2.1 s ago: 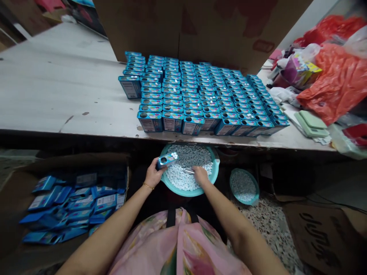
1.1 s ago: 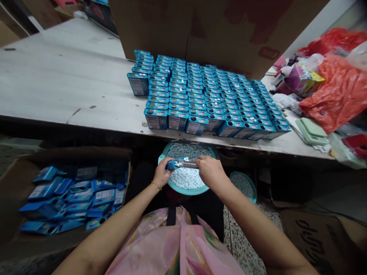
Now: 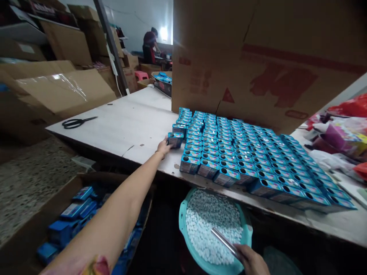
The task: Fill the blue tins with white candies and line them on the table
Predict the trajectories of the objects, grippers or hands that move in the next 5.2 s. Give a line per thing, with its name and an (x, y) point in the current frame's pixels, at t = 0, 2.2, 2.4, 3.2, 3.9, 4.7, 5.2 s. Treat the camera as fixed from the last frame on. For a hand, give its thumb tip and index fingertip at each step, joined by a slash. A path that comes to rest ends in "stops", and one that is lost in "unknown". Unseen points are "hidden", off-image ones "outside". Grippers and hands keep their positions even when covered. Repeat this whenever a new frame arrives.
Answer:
metal scoop: (226, 243) hidden hidden (218, 235) (214, 221) (226, 219) (225, 219)
blue tin: (175, 140) (180, 133) stops
blue tin: hidden (104, 220) (99, 205) (153, 173) (186, 207) (198, 210) (201, 212)
blue tin: hidden (114, 216) (114, 205) (169, 160) stops
left hand: (174, 144)/(170, 136) (116, 219)/(103, 224) (109, 209)/(103, 203) (153, 183)/(152, 171) (183, 210)/(182, 202) (203, 219)/(202, 207) (205, 220)/(204, 208)

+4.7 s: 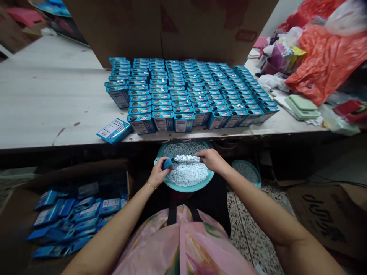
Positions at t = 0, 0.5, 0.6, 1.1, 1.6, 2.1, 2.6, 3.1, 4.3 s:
metal scoop: (189, 159) (185, 159) (194, 155) (186, 168) (188, 159) (189, 159) (185, 167) (190, 159) (180, 169)
blue tin: (166, 163) (169, 164) (172, 161) (161, 158) (169, 159) (169, 161) (163, 156) (169, 159) (158, 156)
left hand: (171, 168)/(169, 160) (174, 167)/(172, 159) (170, 166)/(168, 158) (161, 162)/(156, 156) (169, 165)/(166, 157) (169, 166)/(167, 158) (163, 161)/(158, 155) (167, 164)/(164, 157) (158, 162)/(154, 156)
right hand: (202, 158)/(195, 158) (196, 154)/(195, 156) (205, 153)/(203, 155) (187, 169)/(184, 167) (201, 160)/(193, 160) (203, 157)/(199, 159) (186, 168)/(183, 166) (199, 161)/(193, 160) (188, 166)/(184, 166)

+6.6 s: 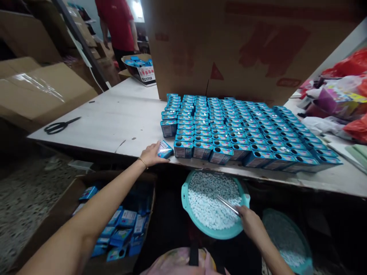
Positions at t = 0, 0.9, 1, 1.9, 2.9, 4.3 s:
metal scoop: (228, 205) (218, 196) (213, 195) (221, 194) hidden (232, 195)
blue tin: (165, 150) (182, 212) (183, 209) (202, 192) (195, 184) (199, 186)
left hand: (166, 158)/(160, 140) (180, 213)/(183, 203) (182, 210)/(183, 203) (204, 198)/(204, 187) (196, 189)/(191, 181) (199, 192)/(195, 181)
right hand: (242, 212)/(234, 208) (224, 199)/(220, 198) (217, 198)/(212, 195) (237, 197)/(230, 197) unknown

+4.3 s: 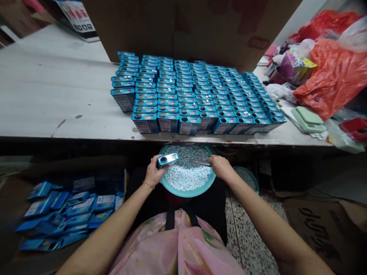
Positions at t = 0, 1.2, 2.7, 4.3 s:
metal scoop: (200, 163) (184, 165) (184, 165) (190, 174)
blue tin: (167, 160) (170, 166) (169, 166) (124, 107)
left hand: (168, 166)/(164, 157) (173, 170)/(173, 161) (172, 171)/(172, 161) (81, 199)/(76, 197)
right hand: (213, 165)/(206, 165) (200, 165)/(195, 167) (200, 165)/(194, 167) (197, 177)/(198, 174)

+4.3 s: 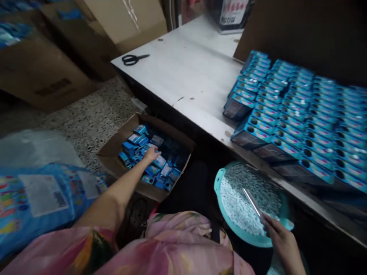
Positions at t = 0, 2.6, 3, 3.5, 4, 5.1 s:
metal scoop: (254, 207) (264, 212) (245, 192) (267, 197) (274, 206) hidden
blue tin: hidden hidden (197, 199) (237, 183) (246, 188) (237, 170)
right hand: (265, 221)/(262, 215) (279, 227)/(270, 216) (252, 200)/(246, 193) (278, 212)/(270, 203) (297, 222)/(284, 213) unknown

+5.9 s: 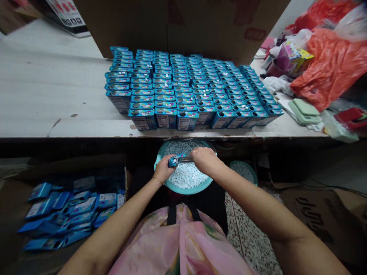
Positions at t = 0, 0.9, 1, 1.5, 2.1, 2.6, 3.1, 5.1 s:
metal scoop: (185, 159) (183, 161) (186, 159) (183, 161) (186, 167) (187, 160) (187, 161) (189, 177)
blue tin: (175, 160) (156, 155) (160, 155) (173, 161) (161, 156) (164, 157) (173, 161) (157, 111)
left hand: (175, 165)/(175, 156) (161, 159)/(156, 152) (164, 160)/(159, 152) (172, 166)/(173, 156) (165, 161)/(161, 154) (166, 162)/(163, 153) (170, 166)/(171, 156) (132, 199)/(131, 199)
right hand: (196, 157)/(194, 160) (193, 164)/(188, 163) (197, 163)/(191, 162) (197, 160)/(193, 163) (193, 169)/(188, 168) (198, 164)/(191, 162) (198, 161)/(193, 164) (193, 180)/(196, 180)

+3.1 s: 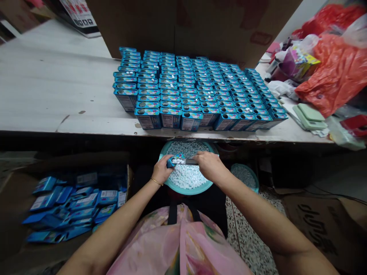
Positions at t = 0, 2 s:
metal scoop: (190, 161) (190, 178)
blue tin: (175, 161) (161, 111)
left hand: (173, 166)/(174, 156) (132, 196)/(132, 197)
right hand: (201, 162)/(196, 164) (195, 181)/(198, 181)

